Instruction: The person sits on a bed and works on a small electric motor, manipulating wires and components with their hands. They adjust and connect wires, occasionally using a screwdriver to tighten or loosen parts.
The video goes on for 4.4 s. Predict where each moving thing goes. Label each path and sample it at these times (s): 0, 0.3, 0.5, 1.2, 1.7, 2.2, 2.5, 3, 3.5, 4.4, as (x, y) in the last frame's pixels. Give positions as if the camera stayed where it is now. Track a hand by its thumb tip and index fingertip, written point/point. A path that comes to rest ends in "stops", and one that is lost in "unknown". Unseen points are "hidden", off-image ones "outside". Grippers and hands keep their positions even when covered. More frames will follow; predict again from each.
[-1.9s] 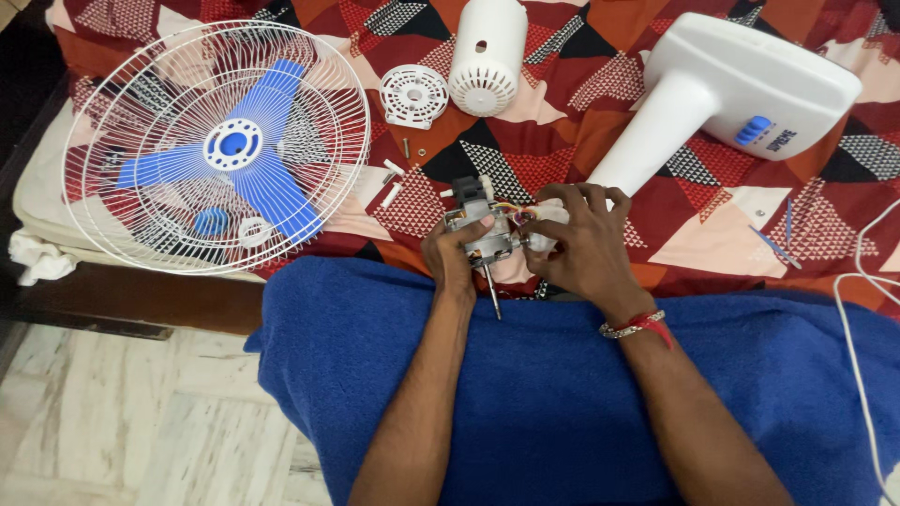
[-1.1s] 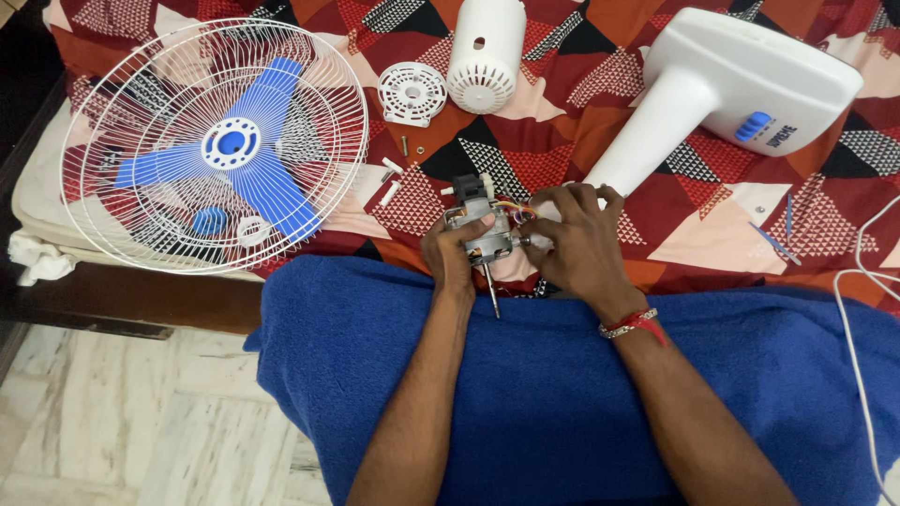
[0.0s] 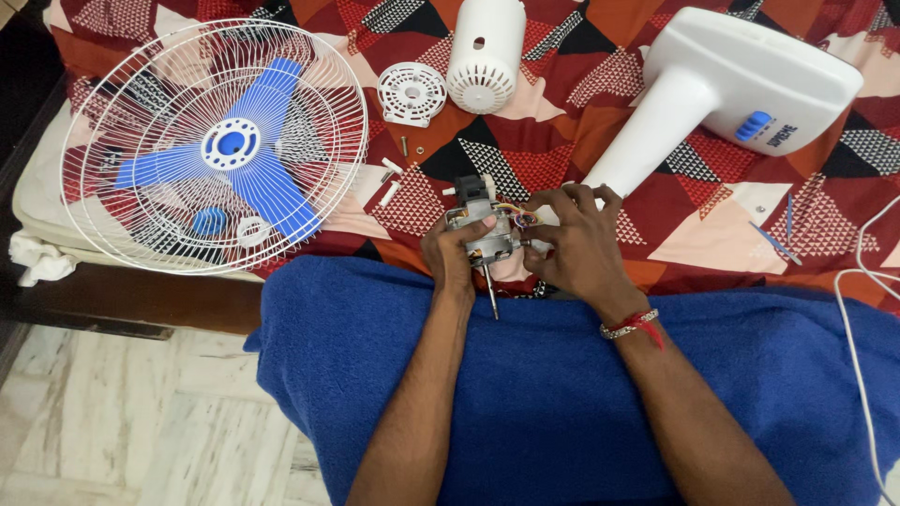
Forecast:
small metal fan motor with shaft and wires: (482, 228) (480, 229) (482, 230) (478, 230) (473, 228) (468, 228) (466, 228) (459, 230) stops
white plastic fan neck bracket: (544, 216) (546, 216) (544, 214) (551, 215) (554, 217) (533, 232) (533, 232) (528, 229) (530, 220) (555, 202)
left hand: (486, 224)/(479, 211) (485, 223)/(478, 212) (486, 224)/(479, 214) (482, 220)/(478, 211) (471, 218)/(469, 208) (455, 218)/(458, 205) (449, 214)/(456, 206) (444, 215)/(449, 205) stops
right hand: (534, 253)/(524, 235) (529, 250)/(525, 235) (533, 261)/(525, 236) (531, 244)/(532, 231) (557, 239)/(555, 219) (581, 204)/(636, 140) (555, 221)/(600, 162) (513, 260)/(556, 193) (511, 247)/(558, 189) (625, 182)/(619, 174)

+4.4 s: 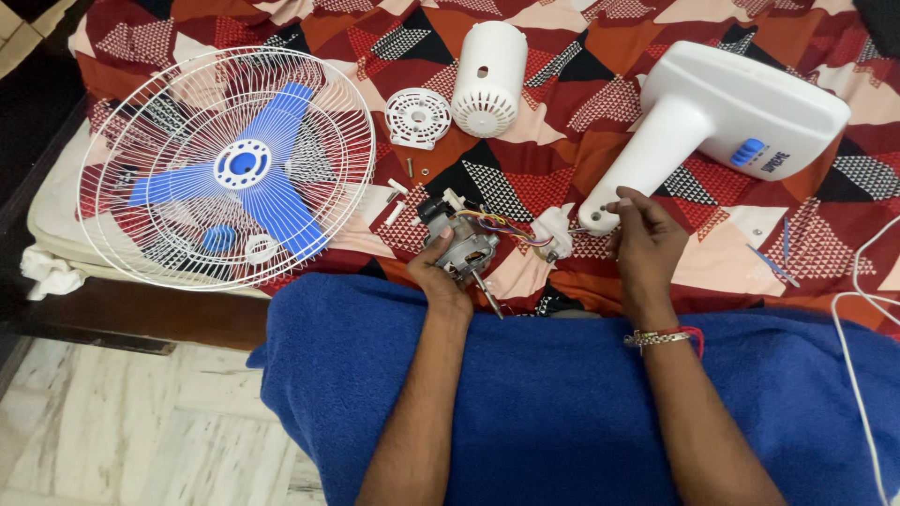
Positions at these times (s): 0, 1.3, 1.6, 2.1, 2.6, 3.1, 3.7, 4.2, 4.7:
small metal fan motor with shaft and wires: (461, 243) (491, 235) (498, 241) (501, 240) (500, 243) (490, 250) (491, 248) (486, 254) (496, 259)
left hand: (444, 229)/(455, 223) (489, 230)/(471, 209) (474, 218)/(488, 216) (492, 221)/(490, 220) (498, 230)/(488, 238) (437, 222)/(442, 228) (435, 219)/(447, 240) (460, 231)/(443, 232) (473, 231)/(455, 204)
right hand: (622, 202)/(616, 195) (500, 272)/(515, 223) (518, 271)/(527, 223) (526, 262)/(525, 225) (499, 277)/(530, 228) (494, 278)/(524, 230) (499, 287)/(526, 234) (505, 279)/(523, 248) (604, 225)/(616, 201)

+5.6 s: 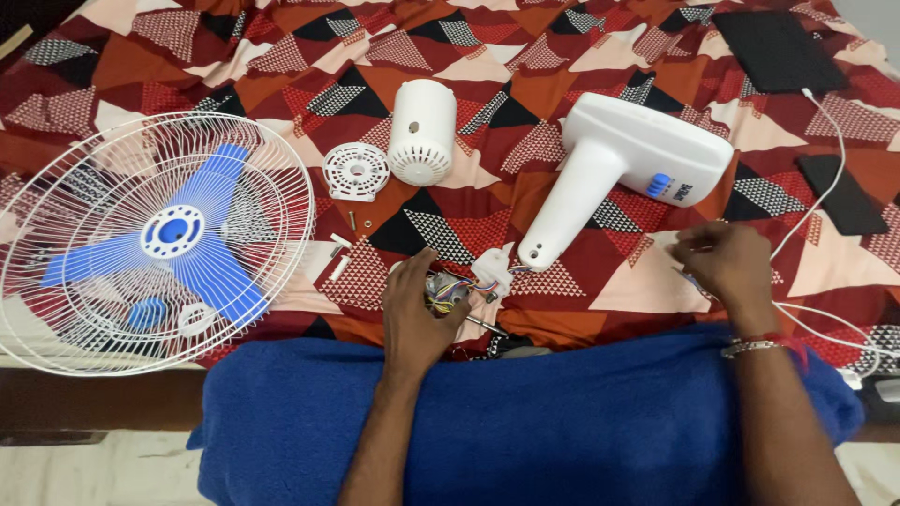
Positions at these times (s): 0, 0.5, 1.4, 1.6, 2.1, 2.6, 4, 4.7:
small blue screwdriver: (693, 282) (693, 282) (705, 275) (723, 257) (715, 217) (601, 229) (457, 358) (468, 345)
left hand: (471, 302)/(433, 252) (465, 301)/(432, 253) (465, 303)/(432, 253) (475, 300)/(437, 252) (386, 271)/(396, 266) (396, 269)/(401, 270) (410, 262)/(412, 274) (411, 259)/(401, 246)
right hand: (672, 246)/(686, 238) (731, 263)/(737, 259) (709, 276)/(707, 267) (733, 265)/(731, 251) (745, 217)/(750, 221) (625, 207)/(611, 218) (472, 317)/(473, 330) (484, 311)/(473, 320)

